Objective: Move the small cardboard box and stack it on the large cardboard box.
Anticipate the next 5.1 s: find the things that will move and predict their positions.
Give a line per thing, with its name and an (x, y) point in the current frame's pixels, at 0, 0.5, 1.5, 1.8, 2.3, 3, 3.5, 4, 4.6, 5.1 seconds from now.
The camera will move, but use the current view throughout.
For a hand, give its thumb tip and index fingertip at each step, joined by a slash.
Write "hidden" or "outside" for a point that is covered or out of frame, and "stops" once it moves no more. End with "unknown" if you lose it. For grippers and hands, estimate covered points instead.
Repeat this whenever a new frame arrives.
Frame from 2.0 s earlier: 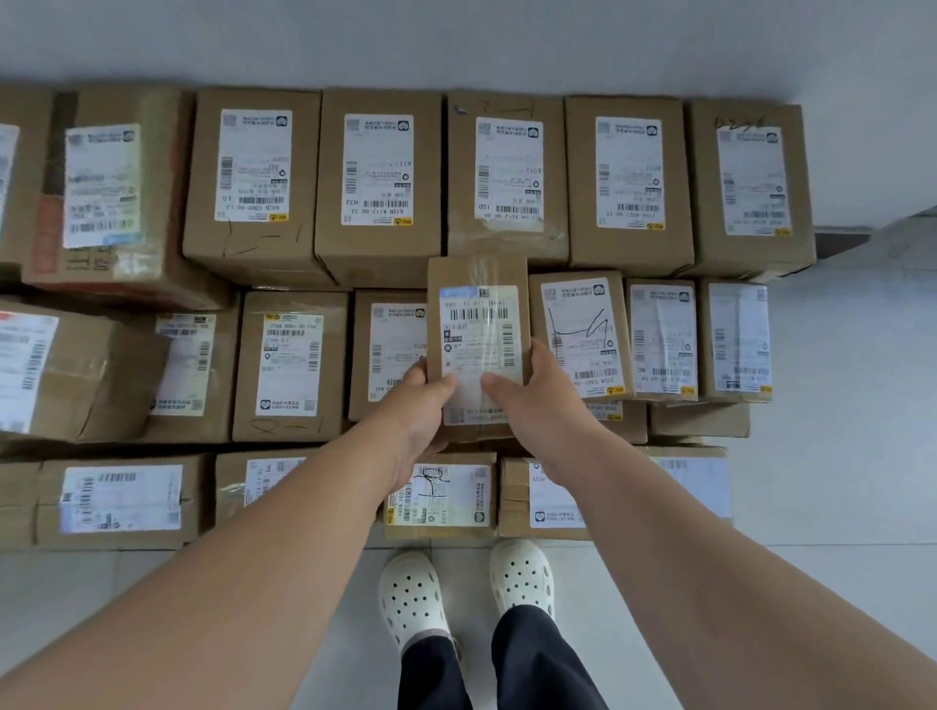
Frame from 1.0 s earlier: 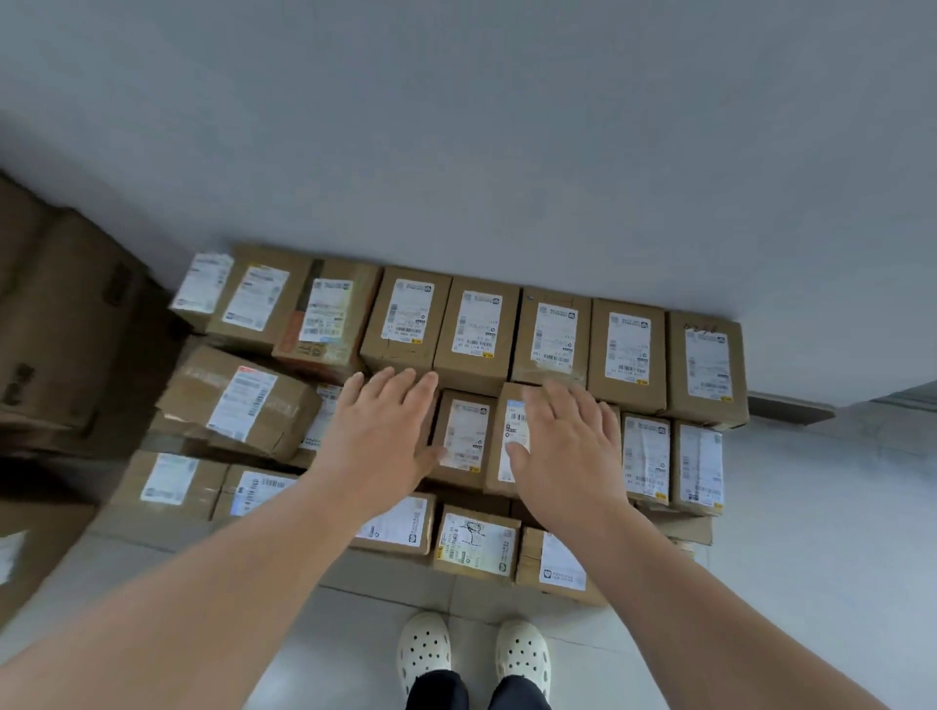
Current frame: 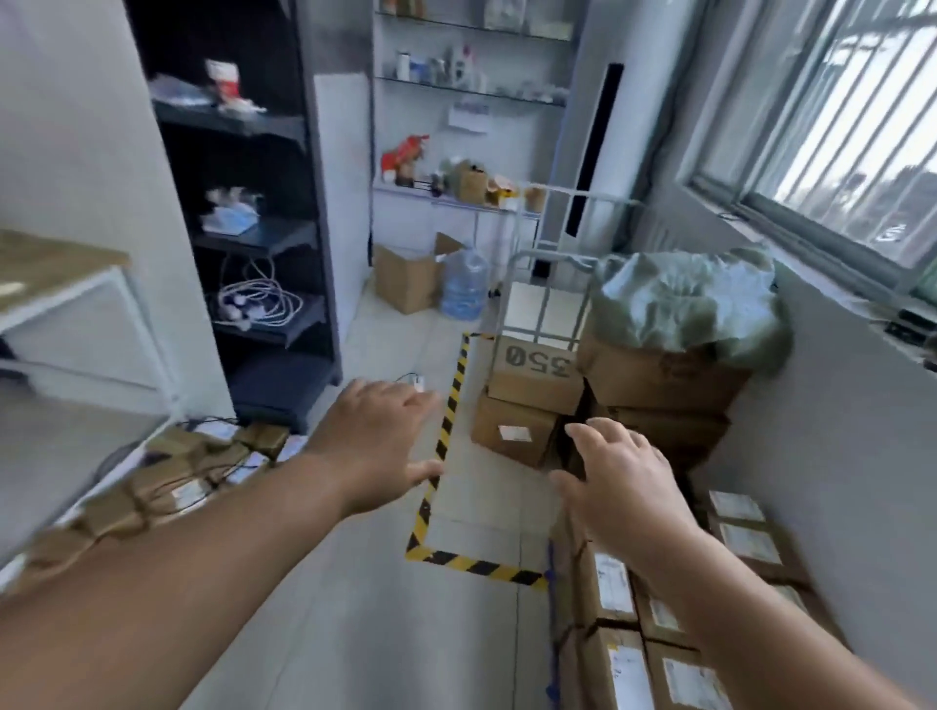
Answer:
small cardboard box with yellowish taped label: hidden hidden (18, 586) (18, 586) (18, 586) outside outside outside (9, 202) (110, 214)
small taped box with yellow-cornered white label: hidden (111, 568) (111, 568) (111, 568) (102, 564) (91, 476) (73, 309) (72, 190) (57, 193) (120, 176)
left hand: (456, 456)/(448, 380) outside outside outside (46, 604)/(1, 590) (15, 520)/outside outside outside outside (93, 197)/(116, 201)
right hand: (554, 461)/(563, 414) outside (16, 430)/(37, 406) (57, 490)/(78, 464) (85, 591)/(118, 546) (55, 496)/(101, 454) (21, 311)/(95, 286) outside/(105, 179) outside/(53, 178) (38, 222)/(97, 120)

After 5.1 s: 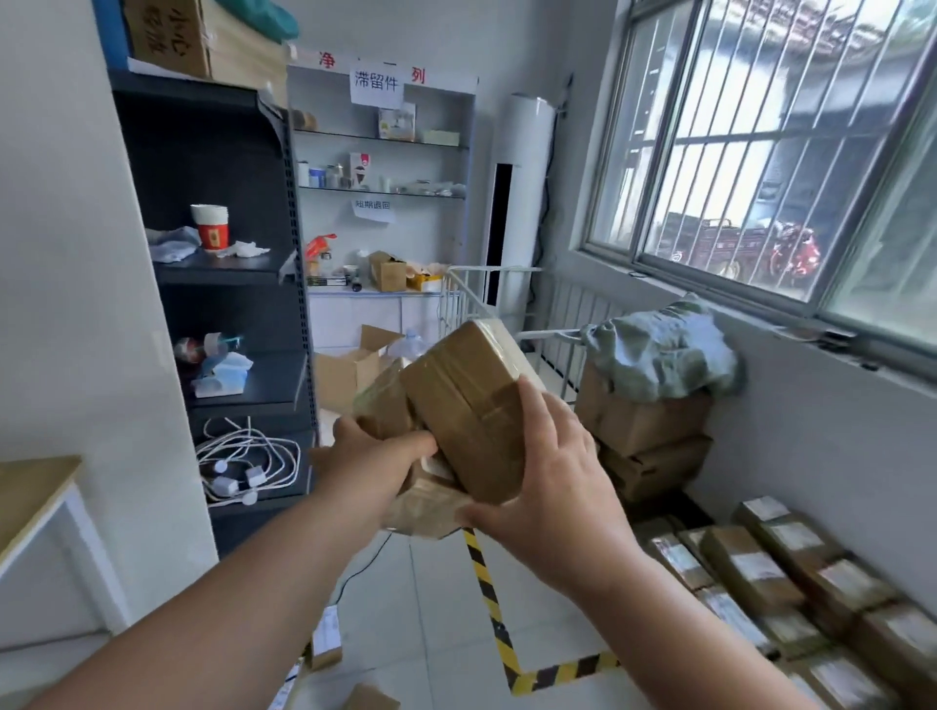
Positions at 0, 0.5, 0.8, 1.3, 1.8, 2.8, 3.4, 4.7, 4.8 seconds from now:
small cardboard box with yellowish taped label: (398, 447) (647, 444) (739, 456) (791, 458) (824, 491) (904, 626) (878, 661) (883, 655) (883, 655)
small taped box with yellow-cornered white label: (473, 407) (792, 426) outside (927, 515) (904, 576) outside outside hidden hidden
left hand: (437, 440)/(380, 427) (689, 443)/(602, 409) (768, 447)/(675, 420) (792, 453)/(749, 431) (823, 481)/(796, 475) (892, 621)/(884, 625) (849, 653)/(861, 655) (908, 513)/(920, 486) (909, 494)/(918, 465)
right hand: (454, 500)/(527, 364) (732, 511)/(787, 411) (911, 509)/outside outside (936, 578)/outside outside outside outside outside

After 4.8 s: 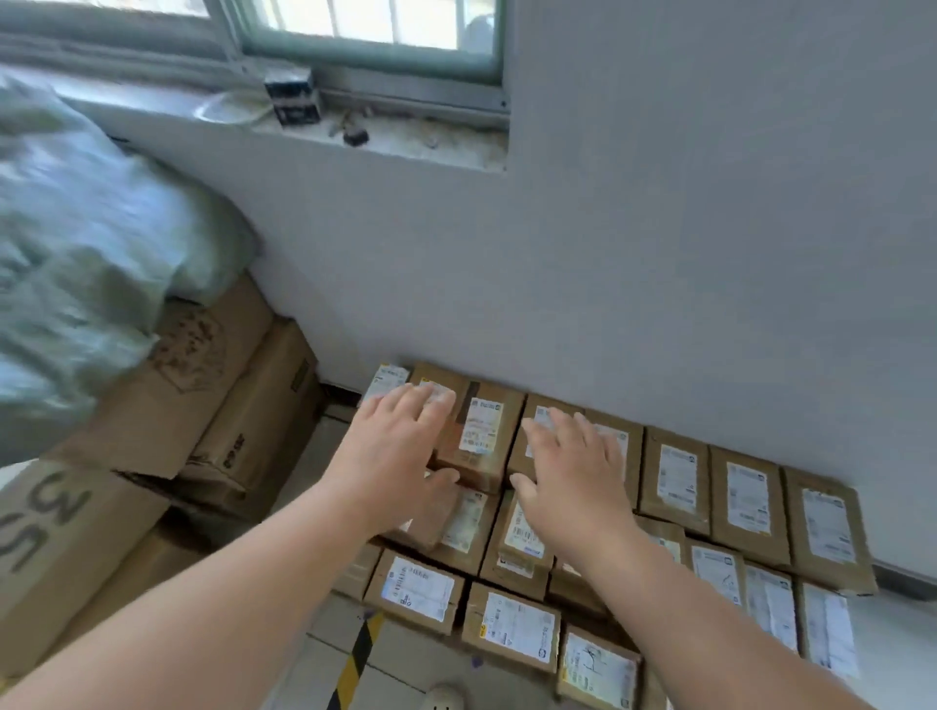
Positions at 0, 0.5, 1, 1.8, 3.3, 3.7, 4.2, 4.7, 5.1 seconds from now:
left hand: (467, 458)/(455, 374) (283, 624)/(159, 483) unknown
right hand: (514, 462)/(528, 404) (364, 545)/(329, 427) unknown

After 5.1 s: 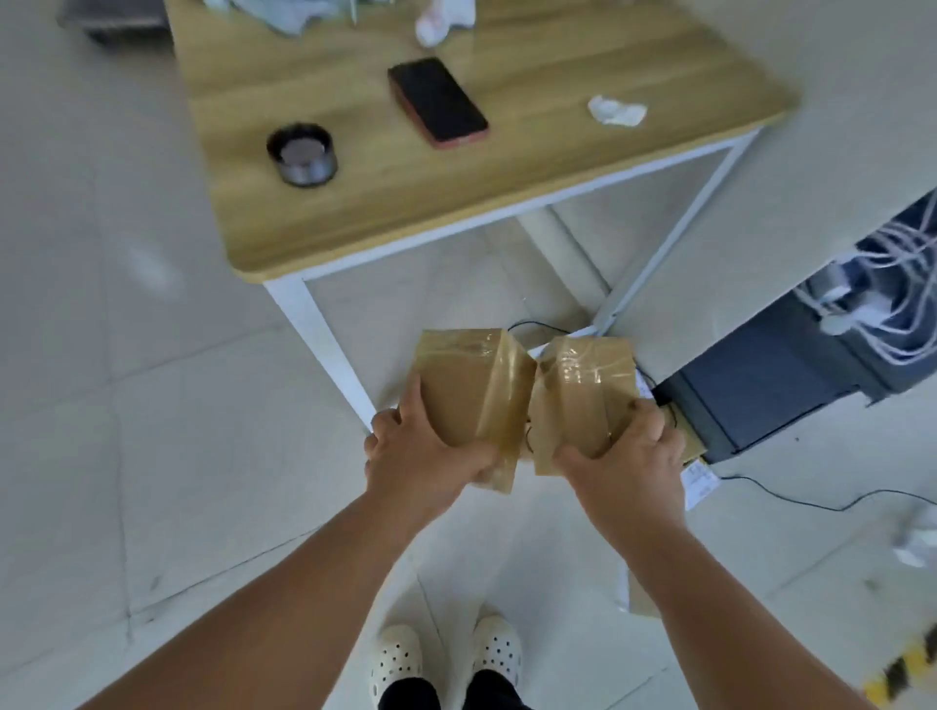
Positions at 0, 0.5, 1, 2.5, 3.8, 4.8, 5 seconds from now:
small cardboard box with yellowish tape: (471, 403) outside hidden hidden hidden outside outside
small narrow cardboard box with clear tape: (584, 400) outside hidden hidden hidden hidden hidden
right hand: (556, 446)/(638, 400) outside unknown

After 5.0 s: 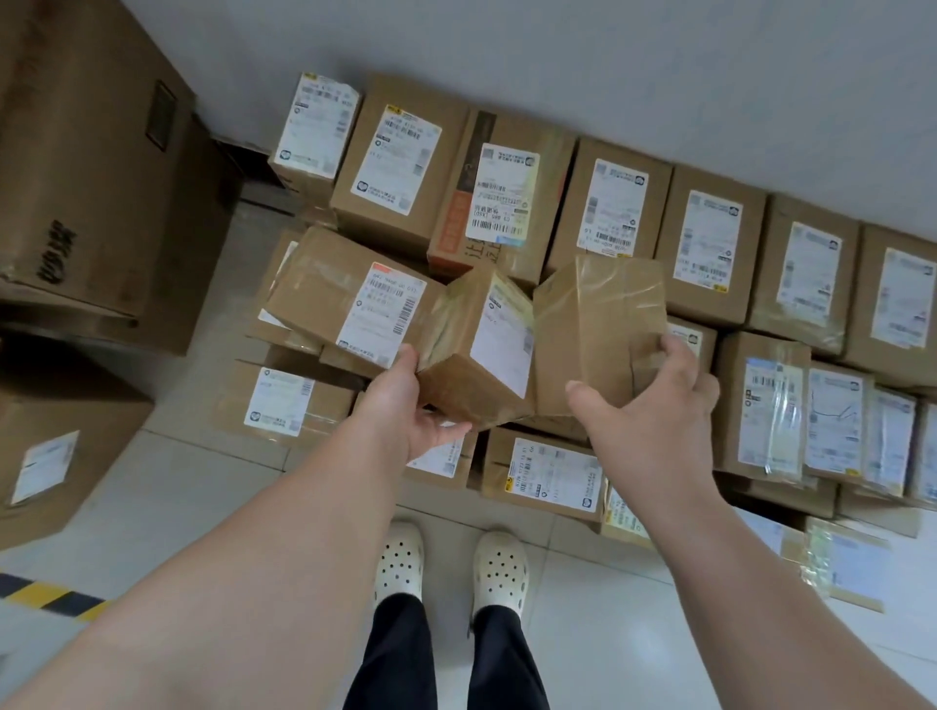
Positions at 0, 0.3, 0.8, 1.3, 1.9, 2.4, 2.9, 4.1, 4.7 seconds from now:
small cardboard box with yellowish tape: (477, 347) (484, 339) (501, 355) (497, 346) (507, 349) (490, 335) hidden (463, 338) (463, 338)
small narrow cardboard box with clear tape: (600, 337) (558, 348) (612, 352) (632, 355) (615, 342) (593, 349) (494, 335) (277, 425) (270, 347)
left hand: (416, 340)/(435, 367) (519, 356)/(410, 322) (532, 413)/(481, 342) (536, 405)/(469, 343) (510, 392)/(471, 354) (465, 396)/(439, 362) (435, 338)/(441, 361) (257, 469)/(201, 375) (293, 387)/(216, 377)
right hand: (571, 381)/(669, 328) (533, 394)/(624, 344) (574, 393)/(673, 355) (590, 398)/(685, 364) (580, 384)/(671, 347) (558, 391)/(647, 351) (494, 375)/(544, 349) (285, 387)/(270, 416) (399, 371)/(367, 300)

